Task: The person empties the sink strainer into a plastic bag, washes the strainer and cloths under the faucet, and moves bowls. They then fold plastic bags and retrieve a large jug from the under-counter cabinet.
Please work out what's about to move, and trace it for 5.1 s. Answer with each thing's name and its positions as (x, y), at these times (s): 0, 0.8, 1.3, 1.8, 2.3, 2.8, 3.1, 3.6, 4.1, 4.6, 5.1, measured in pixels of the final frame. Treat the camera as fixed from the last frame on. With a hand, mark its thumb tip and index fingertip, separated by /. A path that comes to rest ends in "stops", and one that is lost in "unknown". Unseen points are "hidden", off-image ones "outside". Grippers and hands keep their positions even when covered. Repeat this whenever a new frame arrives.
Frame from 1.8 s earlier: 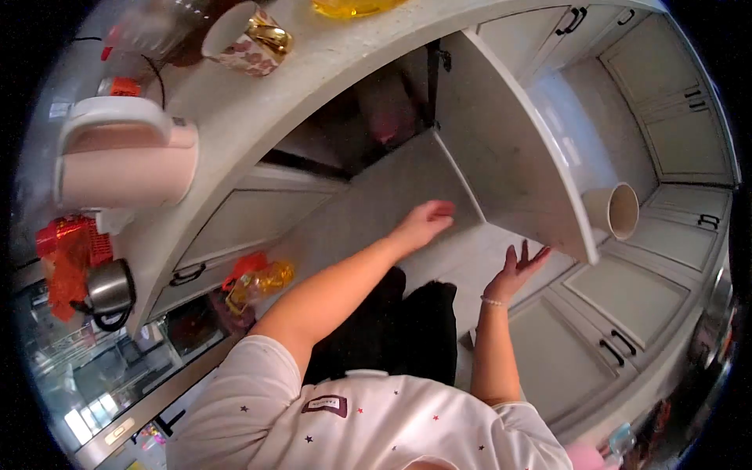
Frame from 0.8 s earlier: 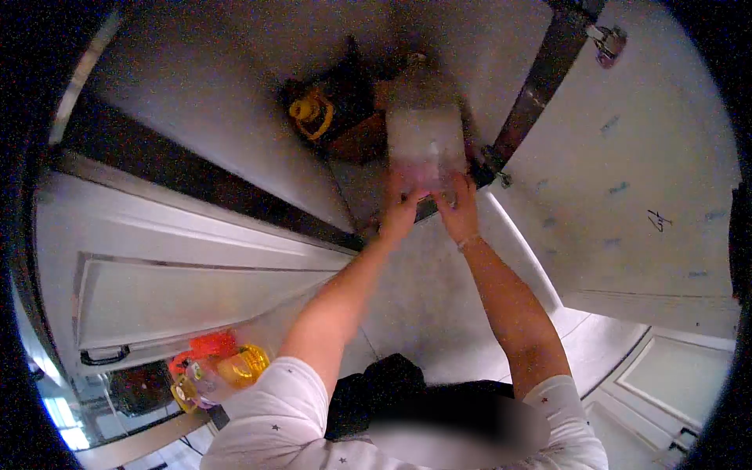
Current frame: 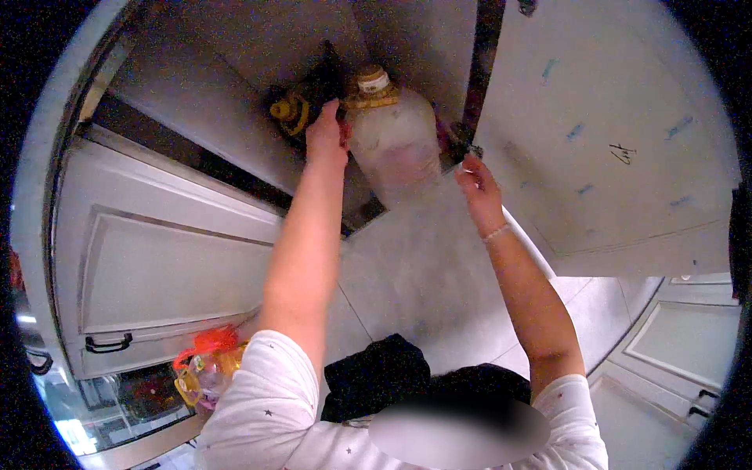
large clear plastic jug with yellow cap and handle: (394, 141) (439, 175) hidden hidden hidden hidden hidden hidden hidden hidden hidden
white cabinet door: (611, 147) (618, 134) hidden outside hidden hidden hidden hidden hidden hidden hidden
left hand: (331, 105)/(339, 113) (332, 170)/(349, 170) unknown

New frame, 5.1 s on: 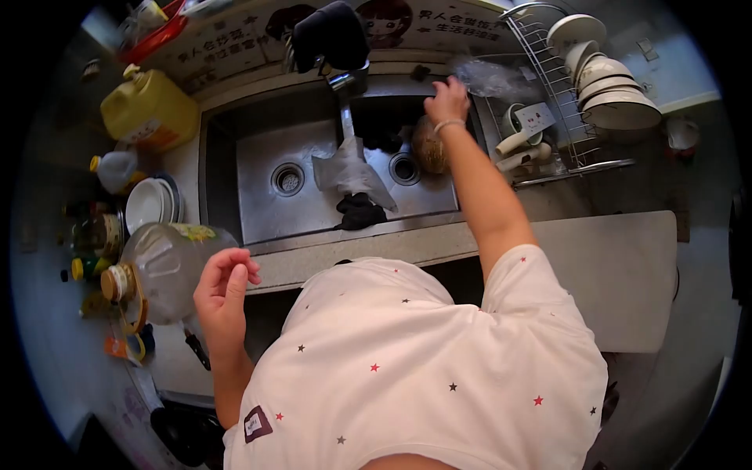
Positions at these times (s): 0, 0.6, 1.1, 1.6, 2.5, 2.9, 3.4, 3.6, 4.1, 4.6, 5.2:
clear plastic bag with white label: (490, 80) (479, 74) (472, 37) (266, 181) (300, 88) (355, 81) (353, 137) (333, 161) (358, 163) (354, 170) (354, 170)
crumpled clear plastic bag with brown stains: hidden hidden hidden hidden hidden hidden (497, 81) (497, 81) (497, 81) (481, 39) (381, 80)
left hand: (240, 266)/(244, 254) (264, 232)/(269, 225) (264, 248)/(258, 220) (175, 254)/(164, 230) (252, 193)/(245, 175) (249, 193)/(254, 180) (303, 168)/(289, 142) (301, 169)/(300, 165) (306, 197)/(279, 185) (275, 198)/(251, 187) (245, 186)/(273, 162)
right hand: (430, 101)/(434, 87) (485, 82)/(480, 79) outside (161, 23)/(158, 30) outside outside (330, 86)/(311, 81) (316, 160)/(303, 141) (412, 100)/(411, 94) (489, 49)/(489, 41) (456, 31)/(439, 19)

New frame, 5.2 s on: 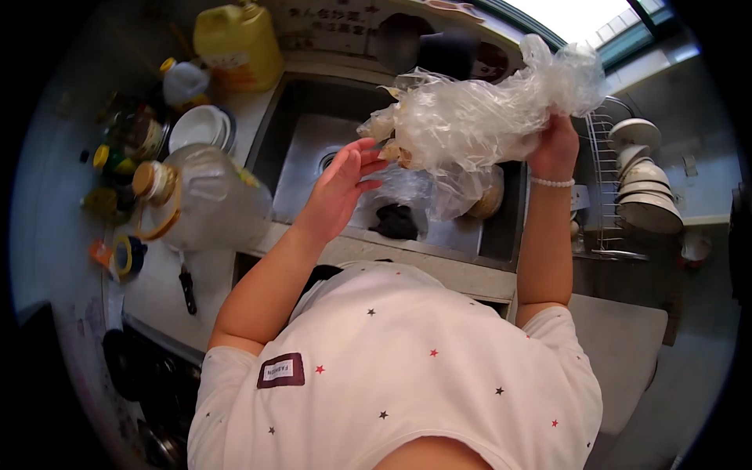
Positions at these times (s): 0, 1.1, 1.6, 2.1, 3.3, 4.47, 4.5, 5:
clear plastic bag with white label: (417, 192) hidden hidden hidden (416, 183) (388, 233) (386, 233) (419, 220)
crumpled clear plastic bag with brown stains: (482, 117) (417, 172) (431, 170) (410, 148) (326, 117) (373, 122) (372, 121) (373, 169)
left hand: (348, 151)/(372, 143) (302, 176)/(310, 165) (310, 183)/(317, 173) (370, 167)/(342, 133) (333, 139)/(319, 124) (385, 136)/(398, 131) (383, 137)/(394, 131) (395, 187)/(438, 163)
right hand: (555, 105)/(545, 89) (495, 146)/(476, 131) (508, 142)/(500, 123) (466, 139)/(479, 128) (398, 176)/(400, 166) (390, 207)/(420, 138) (390, 203)/(416, 139) (418, 200)/(411, 189)

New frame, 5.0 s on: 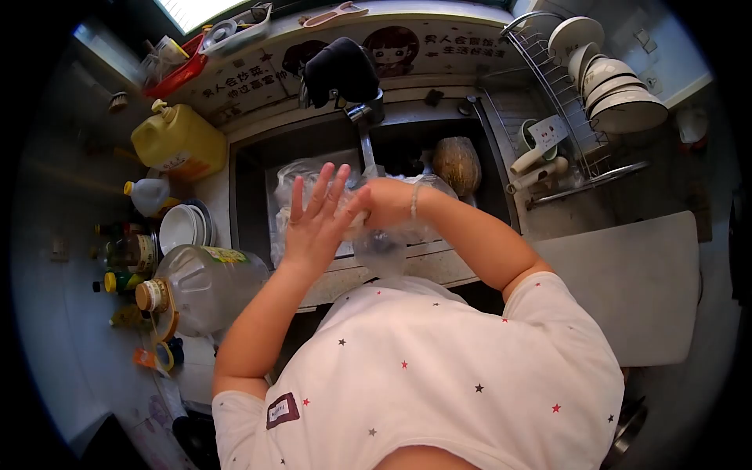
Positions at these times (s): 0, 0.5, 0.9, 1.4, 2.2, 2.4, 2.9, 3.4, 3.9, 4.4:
large clear plastic jug with yellow cap and handle: (206, 289) (206, 289) (206, 289) (206, 289) (206, 289) (206, 289) (206, 289) (201, 294) (283, 448) outside
clear plastic bag with white label: (382, 235) (373, 210) (465, 114) (487, 92) (491, 92) (491, 92) (491, 92) (491, 92) hidden hidden
crumpled clear plastic bag with brown stains: (323, 206) (368, 216) (469, 111) (493, 97) (494, 92) (494, 92) (494, 92) (494, 92) hidden hidden
left hand: (334, 220)/(356, 183) (346, 230)/(355, 227) (355, 170)/(373, 163) (295, 227)/(311, 220) (293, 236)/(307, 229) (297, 253)/(303, 252) (259, 320)/(271, 332) (235, 373)/(245, 377) outside outside
right hand: (368, 219)/(360, 210) (367, 196)/(342, 185) (459, 108)/(456, 104) (511, 88)/(510, 78) (461, 108)/(466, 95) (378, 188)/(373, 176) (270, 270)/(268, 265) (165, 343)/(154, 337) outside outside

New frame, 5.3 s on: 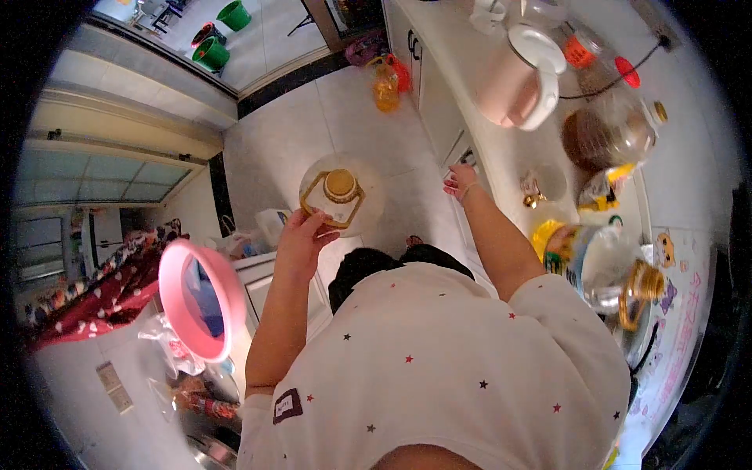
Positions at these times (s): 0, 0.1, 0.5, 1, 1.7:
large clear plastic jug with yellow cap and handle: (341, 195) (340, 166) (350, 75) (390, 73) (429, 193)
white cabinet door: (468, 206) (464, 186) (464, 183) (436, 260) (426, 293)
left hand: (323, 215)/(324, 213) (319, 170)/(318, 170) (334, 45)/(333, 45) (377, 44)/(380, 41) (418, 181)/(427, 181)
right hand: (449, 167)/(456, 167) (453, 157)/(459, 161) (456, 150)/(456, 153) (372, 249)/(372, 266) (439, 204)/(427, 215)

